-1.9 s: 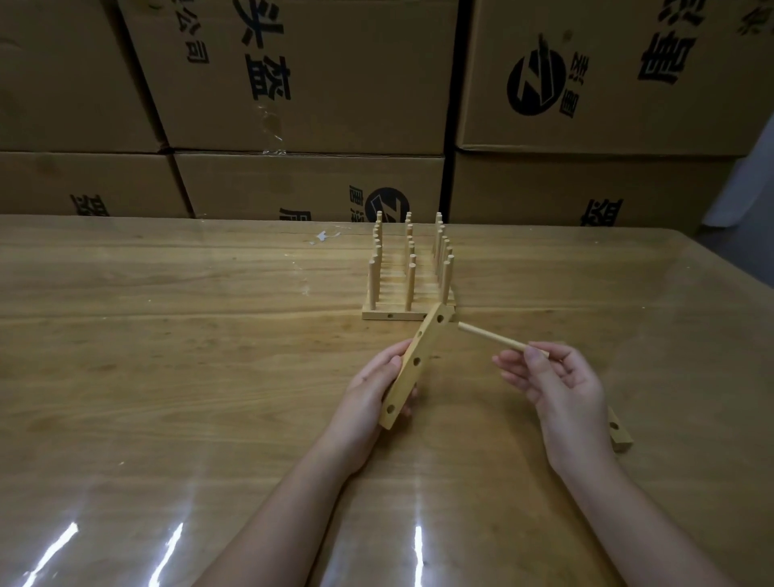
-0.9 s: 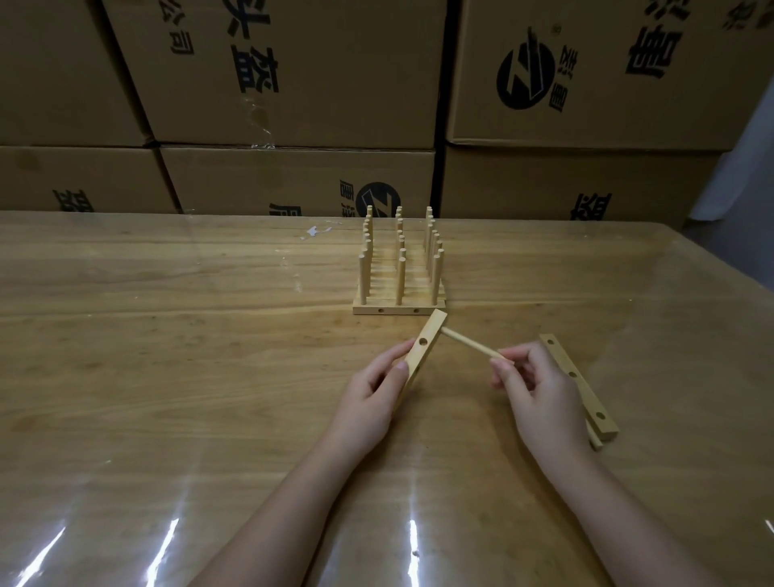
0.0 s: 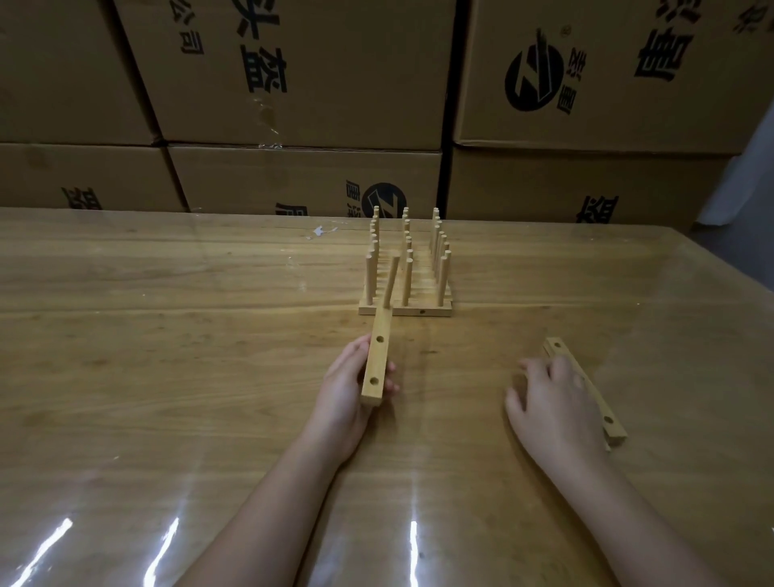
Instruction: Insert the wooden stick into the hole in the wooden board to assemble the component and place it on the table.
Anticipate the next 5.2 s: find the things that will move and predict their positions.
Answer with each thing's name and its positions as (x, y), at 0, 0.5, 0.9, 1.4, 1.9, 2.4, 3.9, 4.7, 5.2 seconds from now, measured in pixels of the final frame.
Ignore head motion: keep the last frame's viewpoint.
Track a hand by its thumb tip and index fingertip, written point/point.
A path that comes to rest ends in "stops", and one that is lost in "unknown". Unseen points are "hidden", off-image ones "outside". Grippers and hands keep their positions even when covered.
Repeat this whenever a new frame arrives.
wooden board with holes: (379, 351) (390, 345) (418, 378) (430, 396) (431, 400) (432, 403) (414, 372) (418, 387) (416, 386)
round wooden stick: (391, 282) (385, 273) (401, 302) (422, 316) (432, 323) (439, 327) (393, 314) (412, 334) (405, 334)
round wooden stick: hidden (513, 361) (486, 358) (472, 368) (475, 369) (473, 371) (441, 341) (454, 361) (452, 360)
round wooden stick: hidden hidden hidden hidden hidden hidden (503, 370) (493, 387) (491, 383)
left hand: (371, 344)/(388, 336) (389, 349)/(407, 338) (427, 381)/(428, 371) (438, 403)/(435, 384) (439, 412)/(438, 386) (442, 416)/(442, 388) (422, 386)/(420, 360) (431, 402)/(428, 385) (432, 401)/(429, 385)
right hand: (510, 383)/(523, 354) (509, 362)/(508, 346) (503, 355)/(490, 350) (488, 362)/(478, 355) (487, 361)/(481, 356) (479, 366)/(474, 360) (539, 344)/(530, 338) (497, 364)/(482, 381) (489, 368)/(477, 382)

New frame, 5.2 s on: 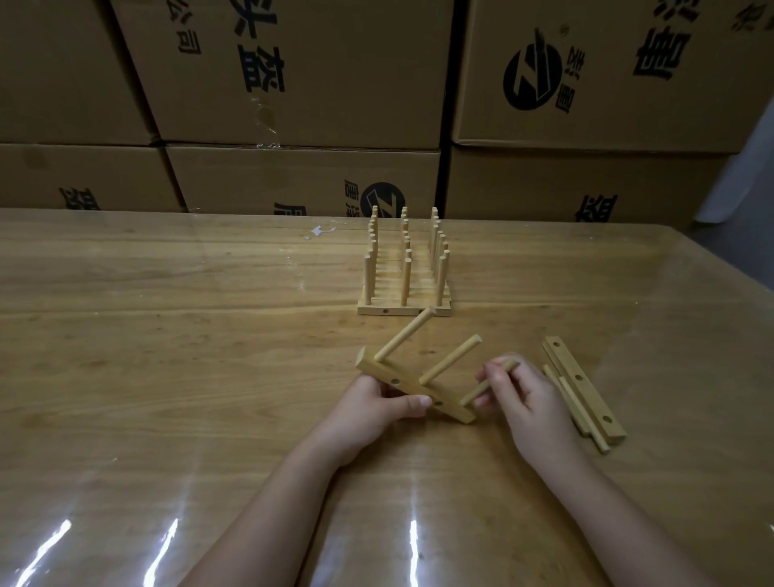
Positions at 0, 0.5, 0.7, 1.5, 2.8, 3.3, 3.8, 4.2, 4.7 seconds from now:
wooden board with holes: (415, 386) (408, 372) (426, 365) (425, 386) (431, 392) stops
round wooden stick: (404, 334) (374, 319) (391, 316) (380, 352) (384, 356) hidden hidden hidden (385, 357)
round wooden stick: (451, 359) (425, 333) (441, 328) (428, 355) (435, 361) stops
round wooden stick: (490, 382) (476, 348) (492, 338) (477, 355) (482, 362) stops
left hand: (431, 400)/(427, 385) (423, 381)/(425, 364) (399, 366)/(387, 336) (387, 380)/(378, 360) (389, 376)/(385, 357) (454, 337)/(437, 314) (445, 336)/(438, 325) (452, 340)/(446, 318) (394, 381)/(388, 358)
right hand: (487, 368)/(475, 381) (455, 394)/(455, 374) (475, 380)/(473, 360) (474, 381)/(474, 353) (473, 380)/(477, 368) (461, 383)/(472, 362) (456, 395)/(467, 373) (457, 394)/(466, 369) (469, 375)/(473, 359)

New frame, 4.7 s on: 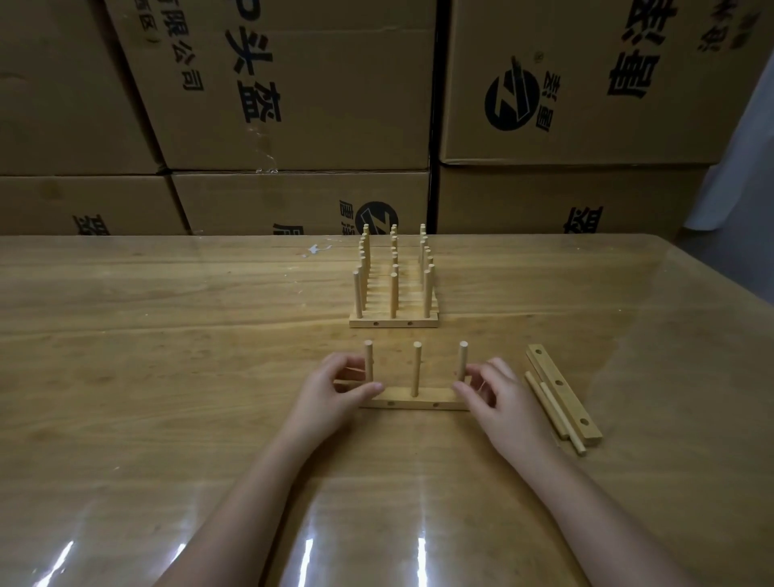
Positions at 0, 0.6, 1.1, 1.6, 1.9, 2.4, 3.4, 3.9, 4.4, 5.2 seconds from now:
wooden board with holes: (415, 399) (414, 399) (399, 366) (392, 329) stops
wooden board with holes: (565, 392) (565, 392) (565, 392) (565, 392) (565, 392) (565, 392) (539, 382) (512, 338) (402, 388) (368, 370)
round wooden stick: (369, 366) (369, 368) (358, 335) (356, 302) stops
round wooden stick: (416, 369) (416, 369) (399, 338) (394, 303) stops
round wooden stick: (462, 368) (462, 368) (439, 340) (427, 303) (427, 303) (429, 299) stops
left hand: (380, 389)/(375, 368) (370, 403)/(368, 381) (358, 366)/(358, 351) (369, 331)/(343, 315) (380, 326)/(344, 320) (381, 324)/(347, 326) (364, 377)/(358, 361) (429, 419)/(432, 412) (406, 390)/(422, 380) (372, 354)/(389, 362)
right hand: (451, 382)/(456, 367) (455, 385)/(459, 374) (461, 371)/(463, 357) (466, 370)/(463, 369) (466, 371)/(461, 370) (466, 374)/(459, 373) (535, 382)/(529, 363) (509, 349)/(525, 320) (416, 413)/(397, 402) (533, 392)/(540, 360)

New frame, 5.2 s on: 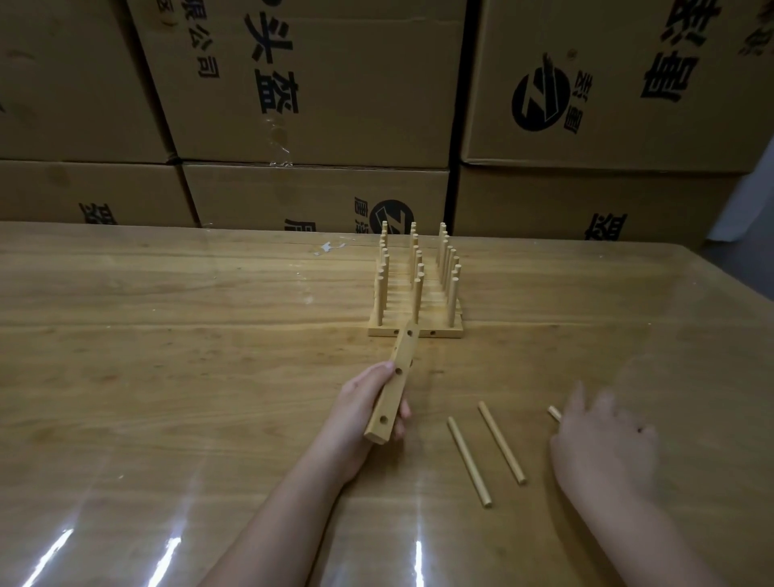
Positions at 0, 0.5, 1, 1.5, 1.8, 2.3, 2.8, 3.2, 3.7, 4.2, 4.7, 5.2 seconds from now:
wooden board with holes: (393, 382) (403, 391) (416, 405) (415, 406) (419, 407) (424, 409) (426, 410) (418, 410) (420, 415) (425, 421) (427, 421) (422, 425)
round wooden stick: (568, 426) (518, 379) (493, 377) (489, 380) (493, 381) (500, 384) (501, 386) (493, 387) (493, 395) (504, 400) (498, 398) (492, 407)
left hand: (395, 364)/(412, 373) (402, 372)/(428, 379) (421, 385)/(439, 364) (419, 387)/(437, 366) (425, 386)/(441, 363) (429, 387)/(441, 363) (433, 390)/(443, 359) (426, 382)/(440, 366) (425, 390)/(441, 369) (431, 397)/(445, 371) (439, 393)/(454, 376) (438, 433)/(457, 371)
right hand: (565, 410)/(573, 376) (511, 381)/(501, 380) (497, 387)/(494, 376) (490, 392)/(486, 376) (494, 393)/(486, 375) (498, 394)/(494, 380) (498, 393)/(484, 395) (491, 391)/(475, 412) (491, 400)/(480, 400) (494, 398)/(489, 422) (494, 399)/(483, 408) (482, 404)/(479, 414)

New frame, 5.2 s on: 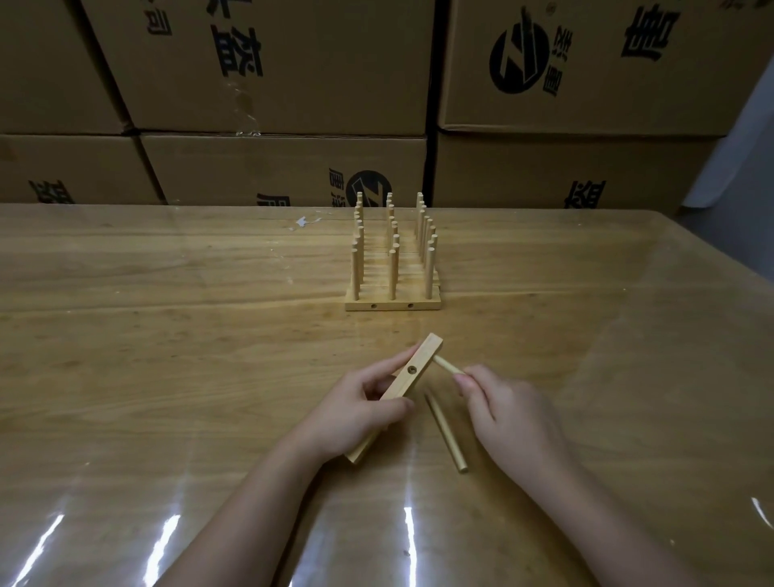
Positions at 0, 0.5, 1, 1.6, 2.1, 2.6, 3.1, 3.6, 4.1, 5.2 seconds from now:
wooden board with holes: (394, 396) (400, 396) (370, 366) (388, 379) (387, 382) (388, 386) (392, 392) (386, 379) (397, 387) (390, 387)
round wooden stick: (460, 374) (462, 372) (425, 308) (431, 299) (426, 303) (434, 319) (434, 322) (422, 300) (419, 304) (458, 339)
round wooden stick: (477, 409) (477, 409) (477, 409) (451, 364) (440, 381) (442, 379) (446, 382) (435, 383) (454, 382) (451, 395)
left hand: (414, 404)/(431, 342) (416, 403)/(430, 344) (371, 338)/(384, 317) (391, 361)/(412, 359) (392, 371)/(406, 345) (393, 380)/(391, 370) (400, 389)/(397, 377) (391, 370)/(400, 360) (398, 381)/(409, 369) (406, 372)/(409, 372)
right hand: (458, 373)/(455, 383) (454, 368)/(449, 389) (453, 393)/(467, 358) (457, 371)/(451, 357) (440, 386)/(430, 378) (446, 376)/(433, 368) (455, 375)/(441, 373) (439, 389)/(435, 375) (438, 387)/(432, 378) (432, 404)/(425, 394)

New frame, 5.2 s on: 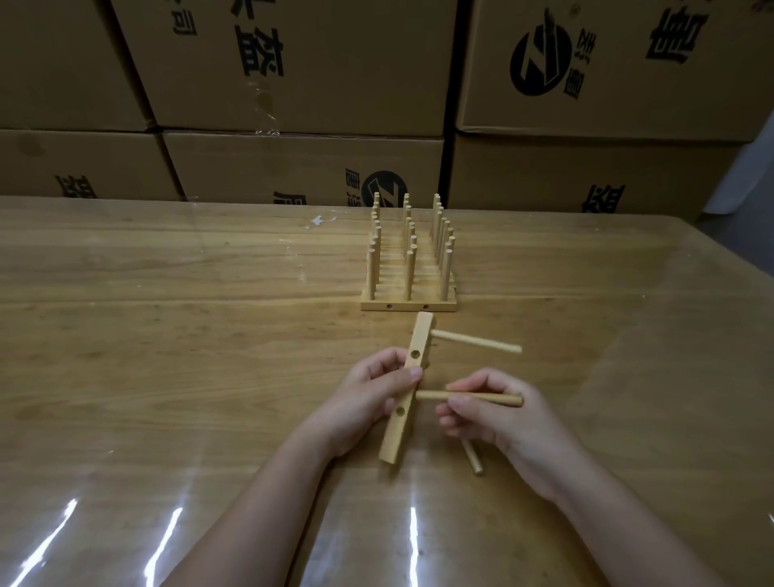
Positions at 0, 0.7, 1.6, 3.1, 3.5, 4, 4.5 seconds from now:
wooden board with holes: (408, 387) (397, 377) (401, 391) (381, 366) (393, 376) (395, 384) (398, 385)
round wooden stick: (476, 341) (452, 314) (473, 356) (413, 290) (454, 319) (465, 344) (466, 346)
round wooden stick: (469, 397) (435, 407) (441, 404) (456, 380) (447, 392) (442, 397) (444, 400)
left hand: (424, 373)/(427, 373) (399, 337)/(430, 355) (419, 351)/(426, 379) (374, 325)/(411, 343) (400, 336)/(431, 354) (405, 345)/(421, 369) (407, 345)/(423, 371)
right hand: (450, 406)/(443, 396) (436, 407)/(420, 386) (435, 418)/(438, 414) (450, 391)/(437, 374) (443, 394)/(444, 390) (448, 404)/(439, 399) (450, 404)/(443, 405)

